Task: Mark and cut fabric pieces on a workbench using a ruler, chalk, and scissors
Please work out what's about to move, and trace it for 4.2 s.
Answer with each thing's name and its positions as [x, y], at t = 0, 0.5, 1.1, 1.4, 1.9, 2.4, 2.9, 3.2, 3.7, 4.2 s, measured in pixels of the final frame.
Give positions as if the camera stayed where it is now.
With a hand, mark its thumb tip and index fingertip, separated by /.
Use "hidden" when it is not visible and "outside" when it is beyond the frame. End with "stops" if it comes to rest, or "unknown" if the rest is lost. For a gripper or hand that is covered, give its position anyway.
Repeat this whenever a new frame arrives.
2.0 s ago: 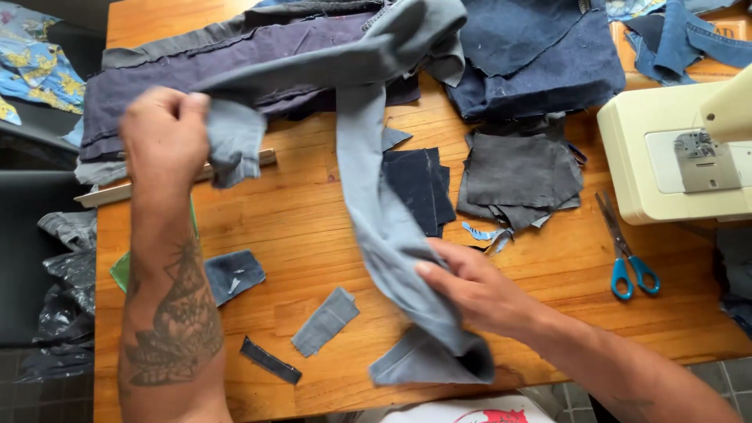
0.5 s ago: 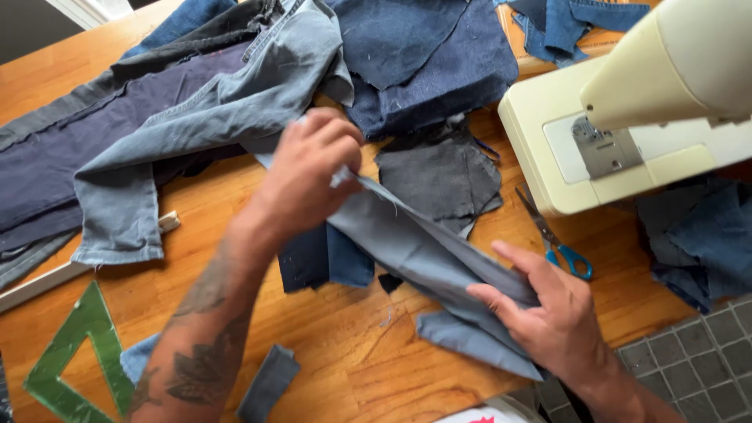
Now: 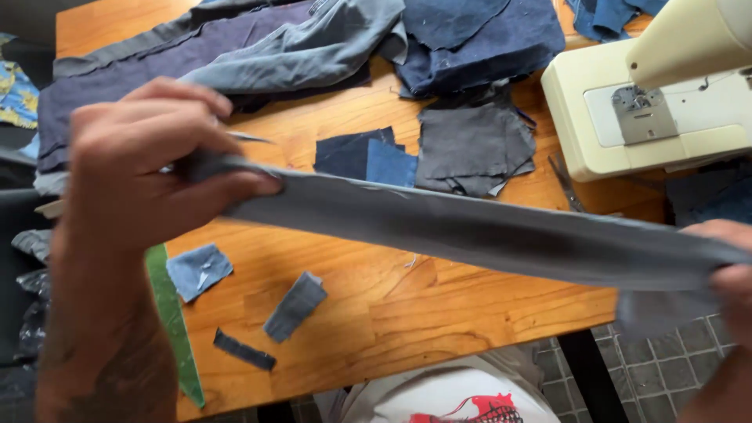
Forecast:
long light blue fabric strip: [470, 233] [494, 322] [464, 305] [454, 281] [466, 309] [470, 311] [501, 300] [466, 321] [463, 309] [463, 305]
left hand: [276, 193]/[240, 157] [287, 330]/[273, 336] [271, 310]/[262, 310] [242, 279]/[236, 280] [230, 325]/[229, 324] [283, 341]/[279, 342] [382, 373]/[357, 313] [359, 377]/[332, 313] [356, 375]/[328, 309] [353, 367]/[323, 297]

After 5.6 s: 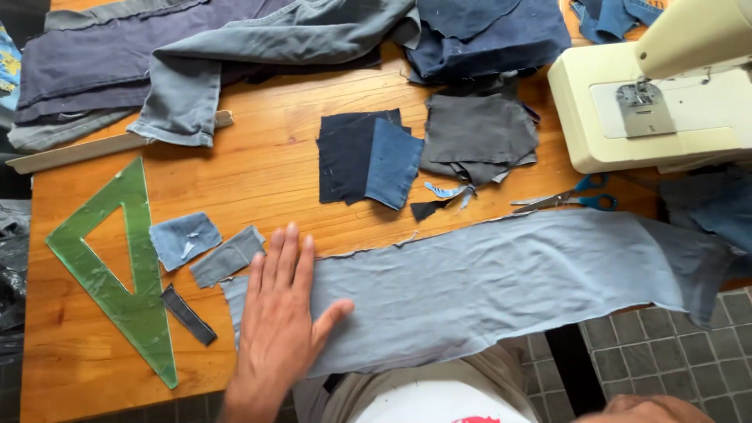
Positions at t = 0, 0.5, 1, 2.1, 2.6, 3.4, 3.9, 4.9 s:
long light blue fabric strip: [476, 286] [476, 290] [476, 290] [461, 290] [452, 287] [452, 274] [446, 274] [452, 272]
light grey jeans: [276, 41] [276, 41] outside [277, 15] stops
stack of navy and blue denim patches: [368, 159] [368, 159] [368, 159] [368, 159] [368, 159] [368, 159] [368, 159] [330, 105]
stack of grey fabric patches: [479, 135] [479, 135] [479, 135] [479, 135] [479, 135] [479, 135] [479, 135] [471, 112]
left hand: [349, 300]/[305, 234] [264, 91]/[240, 40] outside [344, 310]/[334, 264] [354, 328]/[322, 287] [363, 326]/[322, 251] [356, 326]/[312, 245] [364, 173]/[356, 121]

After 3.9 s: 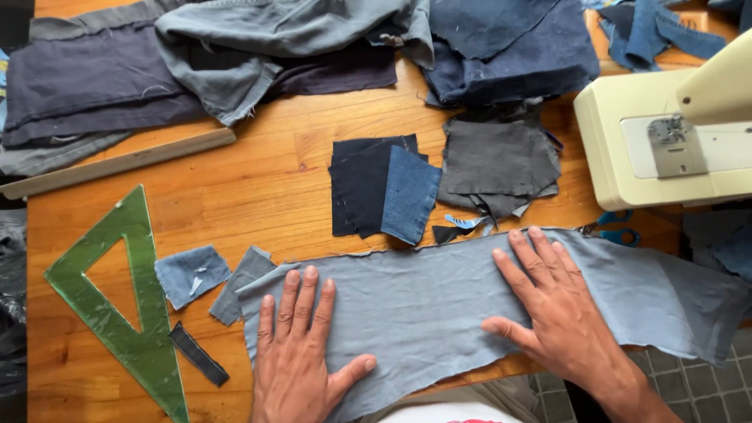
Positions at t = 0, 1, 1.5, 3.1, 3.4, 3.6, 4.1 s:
long light blue fabric strip: [464, 305] [471, 304] [476, 301] [472, 310] [465, 307] [466, 315] [454, 342]
stack of navy and blue denim patches: [382, 188] [346, 131] [336, 140] stops
stack of grey fabric patches: [499, 165] [493, 138] [486, 163] stops
left hand: [374, 361]/[329, 281] [380, 200]/[371, 144] [508, 355]/[513, 277] [351, 338]/[302, 276] [288, 299]/[265, 265] [280, 296]/[275, 283] [282, 366]/[276, 356]
right hand: [485, 325]/[497, 251] [515, 156]/[502, 132] [600, 244]/[583, 228] unknown

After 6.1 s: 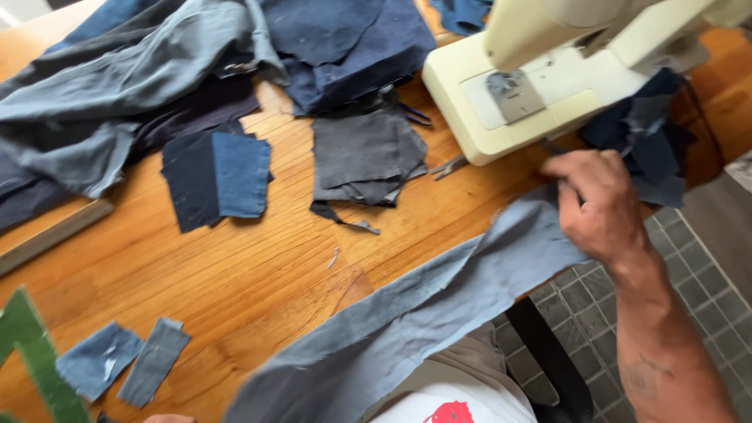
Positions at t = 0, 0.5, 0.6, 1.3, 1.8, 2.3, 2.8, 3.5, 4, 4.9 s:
long light blue fabric strip: [423, 311] [480, 337] [504, 340] [411, 304] [392, 320] [383, 314] [383, 314] [383, 314] [383, 314] [361, 302]
stack of grey fabric patches: [365, 155] [365, 155] [365, 155] [365, 155] [365, 155] [294, 227] [350, 157] [347, 164] stops
folded dark blue denim pile: [347, 49] [347, 49] [347, 49] [347, 49] [347, 49] [347, 49] [347, 49] outside [335, 37] [335, 37]
right hand: [577, 177]/[558, 159] [601, 203]/[599, 203] [620, 205]/[623, 211] [567, 175]/[577, 170] [394, 213]/[393, 172] [329, 241]/[307, 237] [351, 203]/[340, 163] outside [346, 147]/[317, 110] [395, 244]/[392, 179]

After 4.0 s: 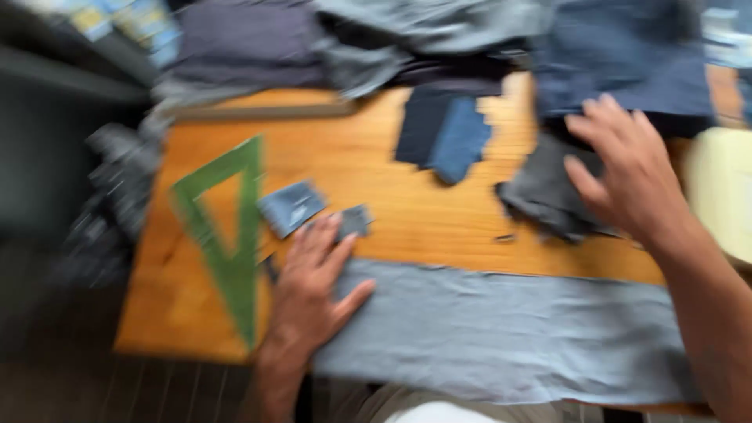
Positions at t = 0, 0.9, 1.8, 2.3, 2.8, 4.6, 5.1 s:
long light blue fabric strip: [523, 333] [509, 304] [504, 303] [482, 304] [475, 304] [466, 333] [466, 333]
blue-handled scissors: [665, 239] [665, 239] [662, 250] [624, 271] [615, 281] stops
left hand: [370, 283]/[353, 238] [395, 311]/[372, 244] [386, 304]/[365, 239] [387, 306]/[368, 241] [388, 306]/[368, 242] [393, 272]/[382, 232] [242, 98]/[242, 99]
right hand: [572, 166]/[572, 121] [565, 276]/[601, 218] [684, 229]/[710, 193] [599, 247]/[634, 195] [599, 161]/[640, 143] unknown

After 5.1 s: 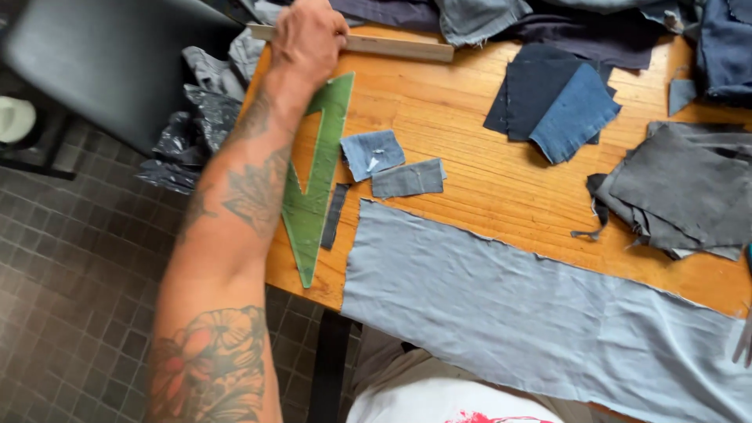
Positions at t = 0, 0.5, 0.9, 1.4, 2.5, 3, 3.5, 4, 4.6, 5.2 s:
triangular scale ruler: [353, 43] [470, 252] [463, 267] [464, 263] [459, 255] [461, 255] [457, 251] [461, 250] [470, 262] [476, 264]
small orange chalk: hidden hidden hidden hidden [447, 232] [446, 231] [445, 226] [454, 229] [470, 242] [512, 238]
left hand: [346, 38]/[346, 39] [441, 237]/[443, 240] [444, 259]/[444, 245] [354, 232]/[353, 226] [353, 230]/[355, 222] [354, 227]/[356, 220] [355, 222]/[354, 211] [435, 300]/[423, 254] [410, 338]/[397, 268] [339, 235]/[341, 221]

